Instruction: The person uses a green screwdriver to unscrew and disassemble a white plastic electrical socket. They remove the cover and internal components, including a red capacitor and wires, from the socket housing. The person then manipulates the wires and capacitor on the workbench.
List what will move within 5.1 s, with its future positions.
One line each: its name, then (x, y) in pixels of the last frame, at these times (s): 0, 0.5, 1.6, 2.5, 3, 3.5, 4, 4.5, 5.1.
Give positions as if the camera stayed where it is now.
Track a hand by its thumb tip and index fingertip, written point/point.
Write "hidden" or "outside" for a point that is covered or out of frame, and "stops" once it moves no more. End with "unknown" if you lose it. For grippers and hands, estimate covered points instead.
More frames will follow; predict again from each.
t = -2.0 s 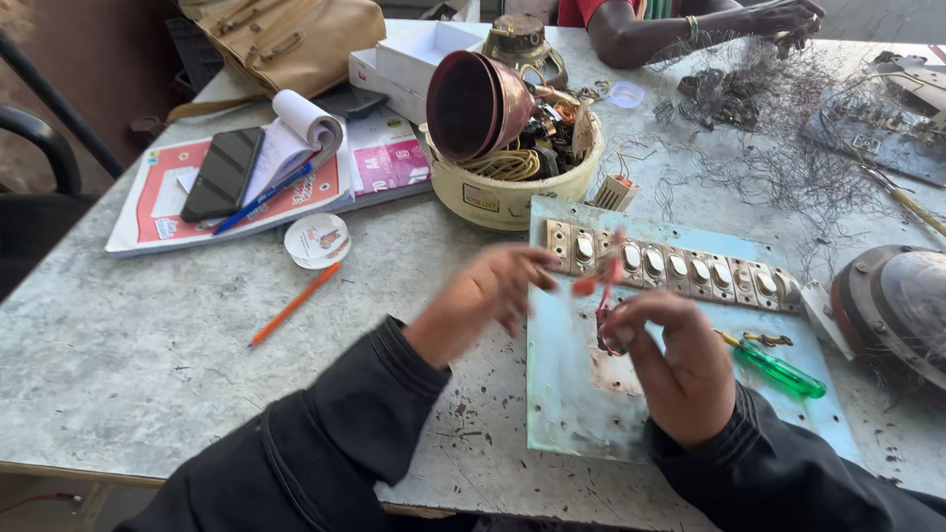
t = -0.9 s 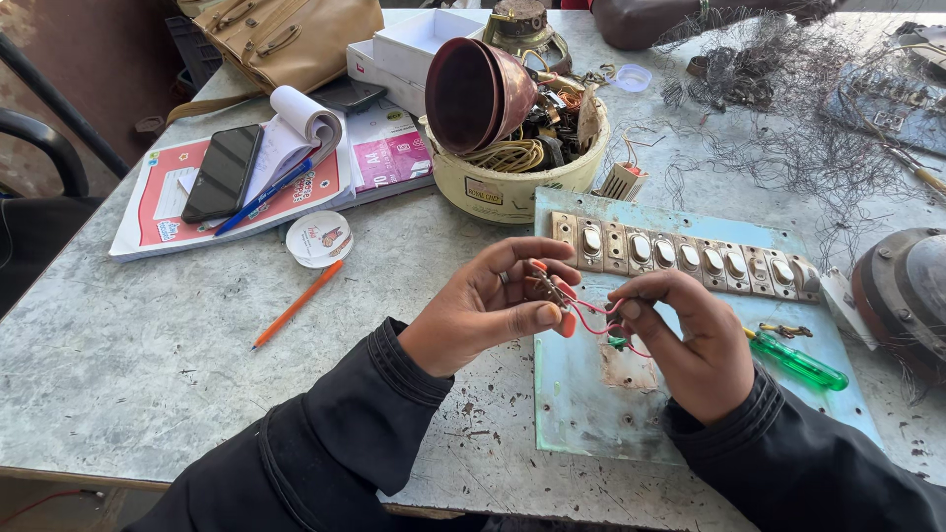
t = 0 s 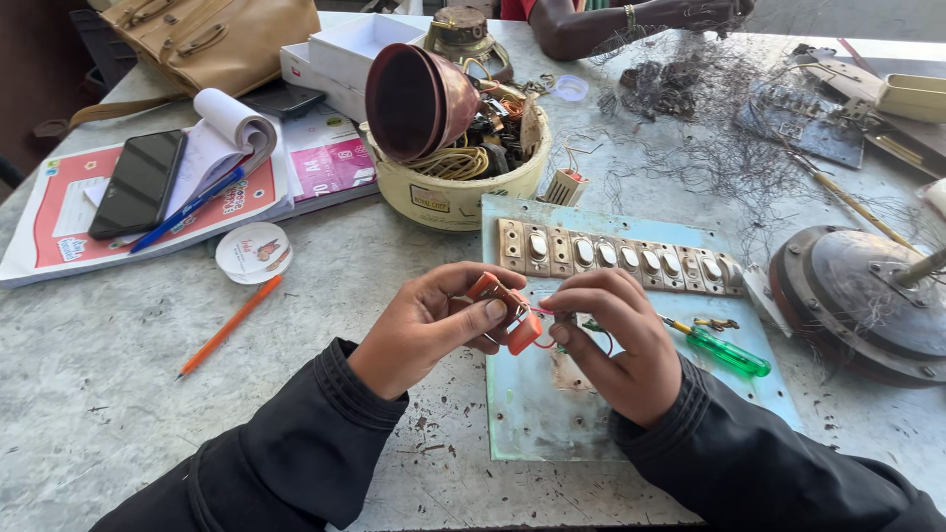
red capacitor assembly with wires: (508, 312) (508, 313) (480, 306) (522, 410) (506, 417) (491, 425) (515, 354) (528, 352) (511, 331)
left hand: (494, 306)/(518, 282) (524, 360)/(528, 296) (513, 339)/(504, 296) (547, 442)/(529, 408) (513, 426)/(522, 425) (516, 421)/(506, 407) (528, 380)/(537, 341) (527, 380)/(535, 340) (512, 349)/(512, 306)
right hand: (556, 330)/(550, 304) (549, 341)/(552, 325) (573, 340)/(571, 358) (615, 364)/(620, 406) (570, 425)/(604, 448) (575, 409)/(582, 429) (613, 357)/(632, 386) (619, 327)/(608, 347) (561, 378)/(558, 340)

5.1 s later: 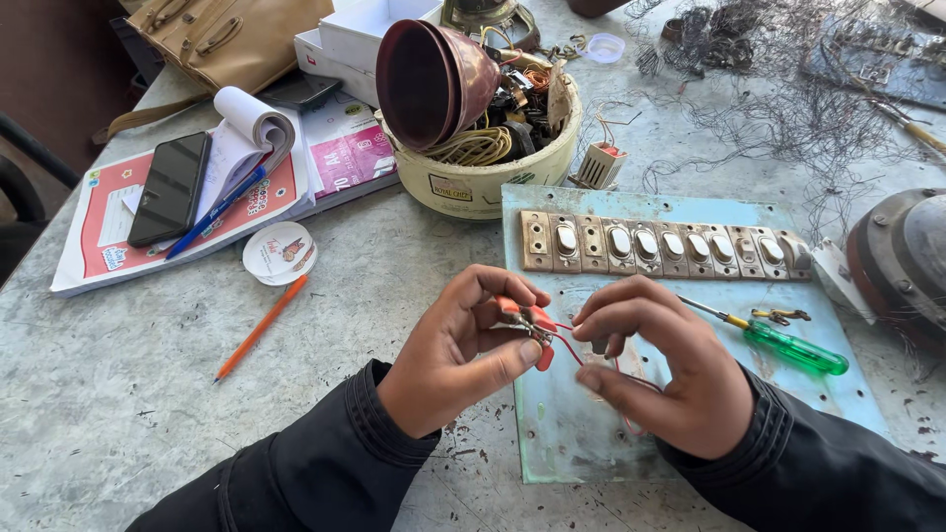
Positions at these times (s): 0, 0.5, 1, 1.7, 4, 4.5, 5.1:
red capacitor assembly with wires: (529, 327) (560, 337) (564, 349) (602, 269) hidden hidden (513, 308)
left hand: (529, 347)/(529, 300) (528, 347)/(552, 310) (528, 351)/(546, 314) (523, 344)/(524, 273) outside outside outside
right hand: (586, 376)/(582, 336) (607, 336)/(593, 318) (610, 342)/(597, 331) (645, 270)/(640, 256) unknown

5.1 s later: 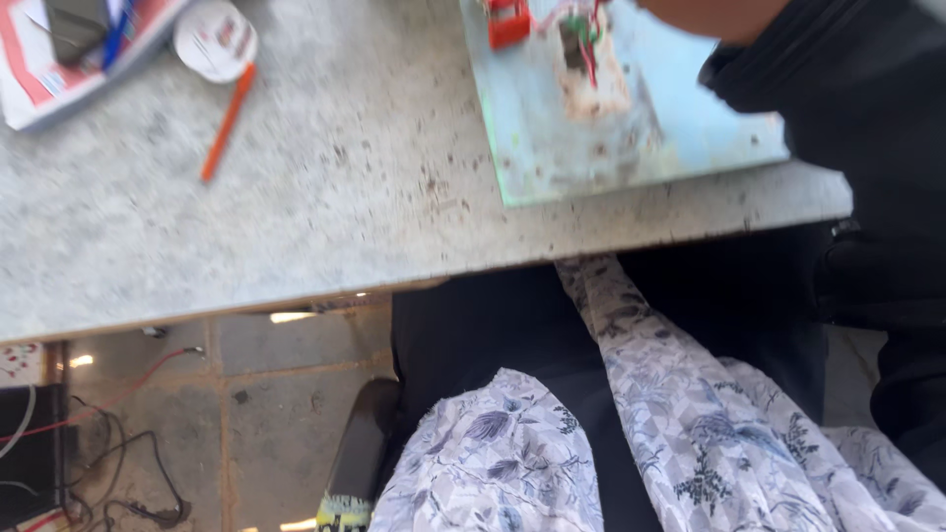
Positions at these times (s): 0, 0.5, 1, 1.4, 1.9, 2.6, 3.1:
red capacitor assembly with wires: (508, 21) outside outside outside outside outside outside
light blue switchboard panel: (628, 89) (628, 89) (741, 25) (746, 25) (724, 7) (723, 1) outside
left hand: (434, 411)/(455, 344) outside (539, 0)/outside (562, 78)/(568, 41) (555, 61)/outside (568, 61)/outside (577, 56)/outside
right hand: (587, 36)/(582, 30) (638, 29)/(641, 19) outside outside outside outside outside

